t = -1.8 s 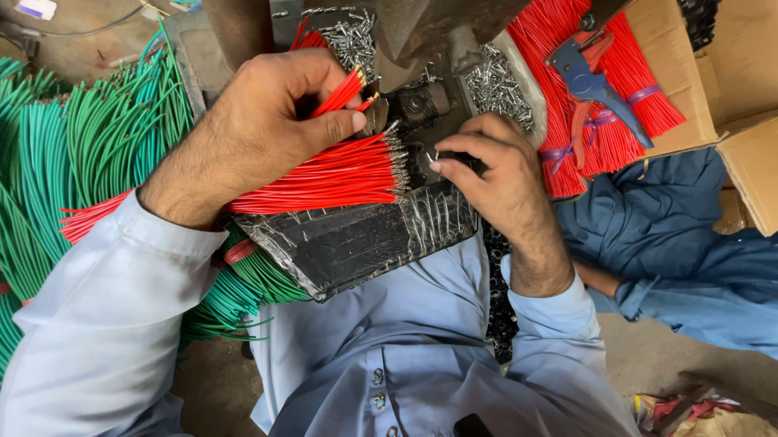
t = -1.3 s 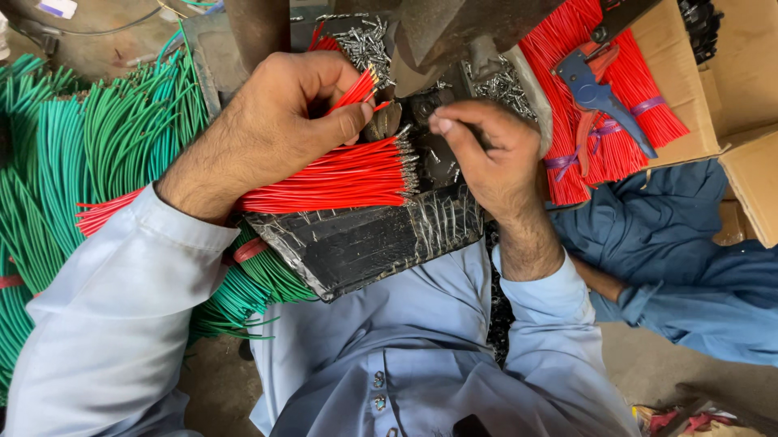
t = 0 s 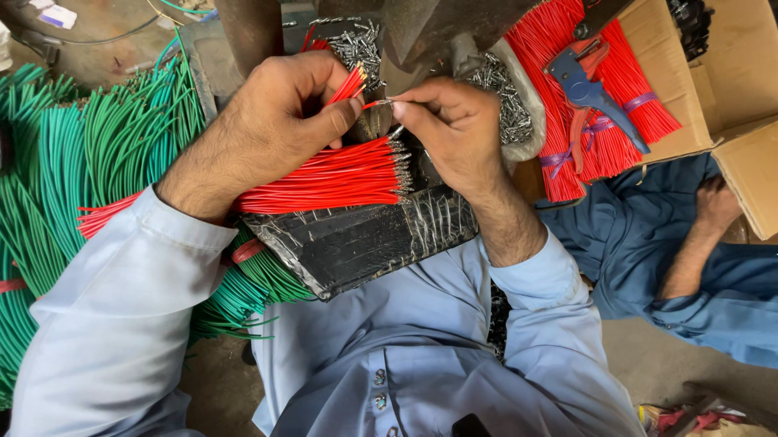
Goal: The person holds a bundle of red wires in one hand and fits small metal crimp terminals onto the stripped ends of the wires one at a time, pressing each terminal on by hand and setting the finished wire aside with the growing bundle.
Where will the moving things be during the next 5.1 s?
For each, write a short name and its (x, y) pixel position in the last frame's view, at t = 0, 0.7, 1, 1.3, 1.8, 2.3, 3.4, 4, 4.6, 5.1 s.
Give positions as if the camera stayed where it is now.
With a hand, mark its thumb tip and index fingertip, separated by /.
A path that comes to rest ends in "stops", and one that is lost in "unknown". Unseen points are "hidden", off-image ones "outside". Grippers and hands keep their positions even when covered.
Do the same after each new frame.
small metal crimp terminal: hidden (431, 152) (425, 127) (418, 98) (393, 102) (385, 101) hidden hidden hidden hidden
left hand: (356, 110)/(340, 114) (370, 124)/(358, 122) (374, 120)/(345, 123) (370, 109)/(336, 117) (368, 107)/(343, 116) (365, 105)/(346, 114) (372, 115)/(352, 114) (369, 108)/(355, 109) (372, 109)/(357, 112) (367, 107)/(349, 113)
right hand: (400, 108)/(398, 102) (431, 165)/(436, 145) (436, 155)/(449, 148) (432, 104)/(425, 94) (404, 108)/(406, 100) (399, 103)/(400, 99) (438, 166)/(442, 155) (414, 101)/(415, 95) (401, 105)/(403, 100) (400, 103)/(399, 98)

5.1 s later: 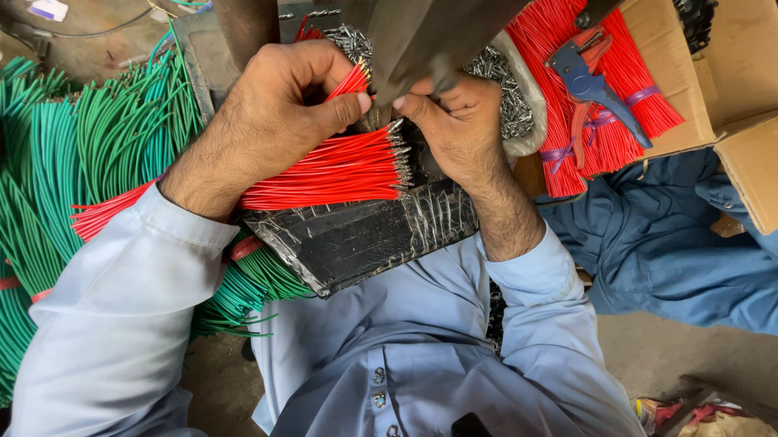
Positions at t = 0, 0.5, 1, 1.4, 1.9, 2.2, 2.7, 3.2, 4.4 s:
bundle of red wires: (350, 85) (351, 101) (347, 89) (356, 88) (350, 84) stops
small metal crimp terminal: hidden hidden hidden (399, 96) (389, 95) (386, 97) (384, 96) (380, 94) hidden
left hand: (365, 102)/(347, 107) (360, 126)/(356, 108) (369, 111)/(348, 106) (366, 105)/(341, 109) (359, 102)/(340, 106) (359, 102)/(339, 107) (359, 102)/(338, 108) (357, 100)/(339, 108) (361, 107)/(351, 100)
right hand: (399, 97)/(398, 92) (451, 137)/(442, 125) (448, 151)/(450, 143) (416, 102)/(415, 81) (404, 95)/(405, 90) (400, 99)/(403, 94) (397, 98)/(400, 95) (394, 97)/(395, 93) (451, 151)/(450, 143)

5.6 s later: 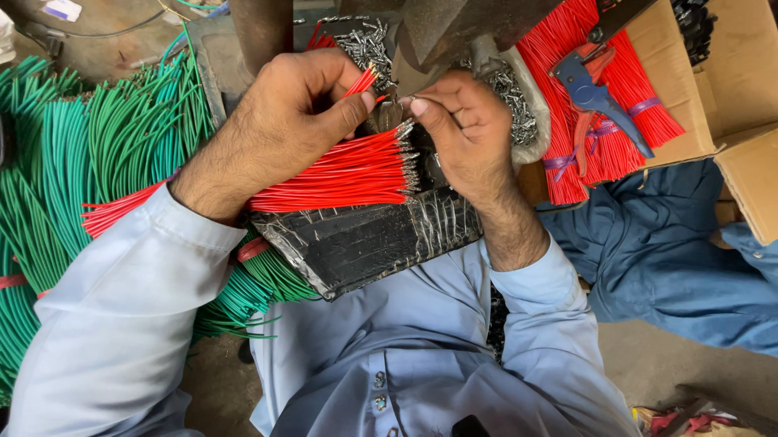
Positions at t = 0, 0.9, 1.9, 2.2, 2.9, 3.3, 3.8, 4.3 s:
bundle of red wires: (361, 85) (358, 87) (348, 87) (359, 87) (359, 87) (359, 107) (359, 91) (363, 85)
small metal crimp terminal: (405, 101) (387, 101) hidden hidden hidden hidden hidden hidden
small metal crimp terminal: hidden hidden (444, 145) (404, 99) hidden hidden hidden hidden
left hand: (367, 103)/(349, 112) (369, 103)/(351, 112) (364, 104)/(354, 99) (364, 107)/(356, 108) (363, 105)/(355, 107) (370, 129)/(361, 119) (372, 111)/(362, 104) (368, 103)/(359, 106)
right hand: (417, 105)/(419, 100) (403, 100)/(406, 100) (449, 145)/(460, 144) (423, 106)/(417, 97) (403, 102)/(405, 97) (441, 133)/(434, 125) (444, 154)/(446, 142) (447, 137)/(452, 132)

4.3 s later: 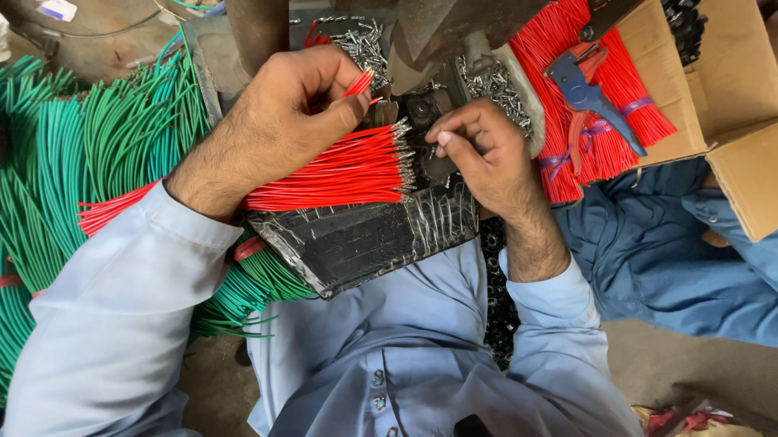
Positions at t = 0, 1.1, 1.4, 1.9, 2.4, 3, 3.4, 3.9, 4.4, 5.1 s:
small metal crimp terminal: (433, 148) (389, 100) (382, 100) hidden hidden hidden hidden hidden hidden hidden
small metal crimp terminal: hidden hidden hidden hidden (432, 123) (390, 101) hidden hidden hidden hidden
small metal crimp terminal: hidden hidden hidden hidden hidden hidden hidden (461, 176) (433, 105) hidden
right hand: (443, 137)/(448, 132) (402, 102)/(403, 100) (399, 105)/(399, 101) (437, 165)/(433, 149) (442, 124)/(437, 117) (405, 102)/(404, 97) (399, 103)/(405, 104) (471, 181)/(469, 163) (445, 105)/(444, 98) (406, 104)/(407, 100)

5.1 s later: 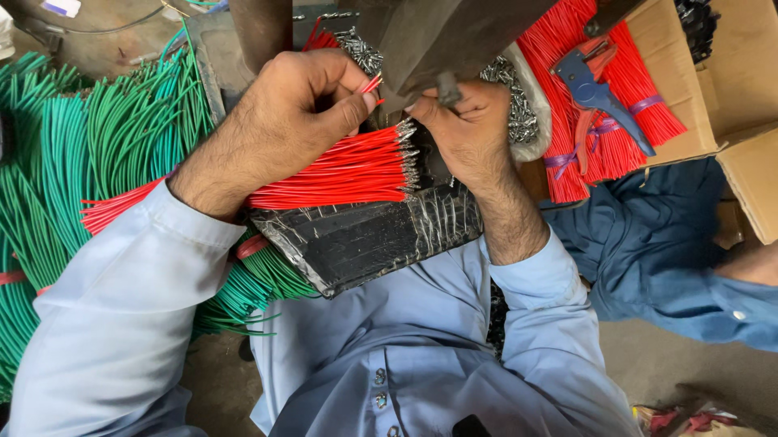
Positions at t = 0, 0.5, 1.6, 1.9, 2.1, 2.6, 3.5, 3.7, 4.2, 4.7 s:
bundle of red wires: (370, 86) (363, 103) (371, 87) (366, 87) (365, 85) (364, 95) (377, 104) (378, 104) (381, 103) (373, 103)
small metal crimp terminal: hidden hidden hidden hidden hidden hidden hidden (412, 97) (393, 99) (388, 97)
left hand: (370, 103)/(366, 104) (376, 127)/(365, 113) (368, 105)/(368, 106) (362, 102)/(362, 104) (363, 102)/(361, 104) (365, 115)/(362, 110) (372, 116)/(366, 106) (367, 110)/(359, 110) stops
right hand: (411, 101)/(412, 97) (458, 163)/(453, 153) (408, 102)/(408, 95) (402, 99)/(405, 96) (413, 117)/(411, 97) (496, 115)/(492, 103) (457, 117)/(457, 105) (427, 108)/(420, 97) (407, 103)/(408, 98) (409, 112)/(407, 93)

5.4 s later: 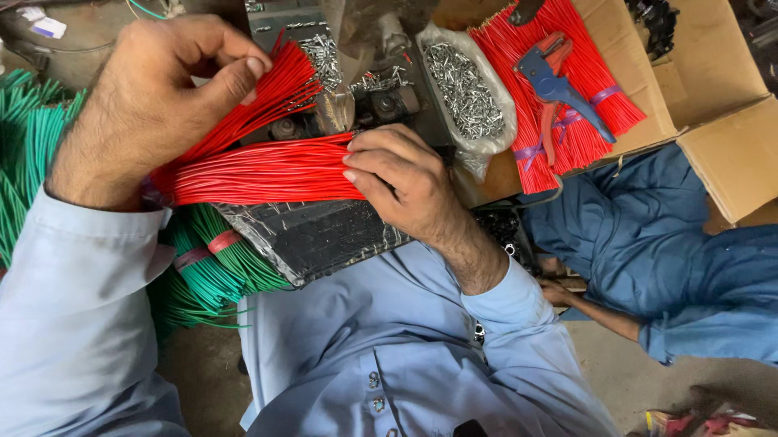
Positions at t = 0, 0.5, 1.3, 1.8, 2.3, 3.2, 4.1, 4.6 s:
bundle of red wires: (261, 164) (240, 156) (226, 144) (258, 138) (316, 159) (318, 182) (270, 116) (295, 116)
left hand: (252, 67)/(254, 62) (216, 133)/(193, 106) (219, 134)/(204, 90) (252, 166)/(224, 109) (322, 189)/(314, 135) (325, 196)/(311, 165) (321, 86)/(317, 95) (335, 116)/(328, 110)
right hand: (350, 172)/(354, 162) (339, 157)/(340, 147) (336, 155)/(337, 147) (324, 215)/(339, 109) (294, 169)/(311, 107) (285, 234)/(303, 111) (393, 177)/(389, 159) (435, 167)/(433, 153)

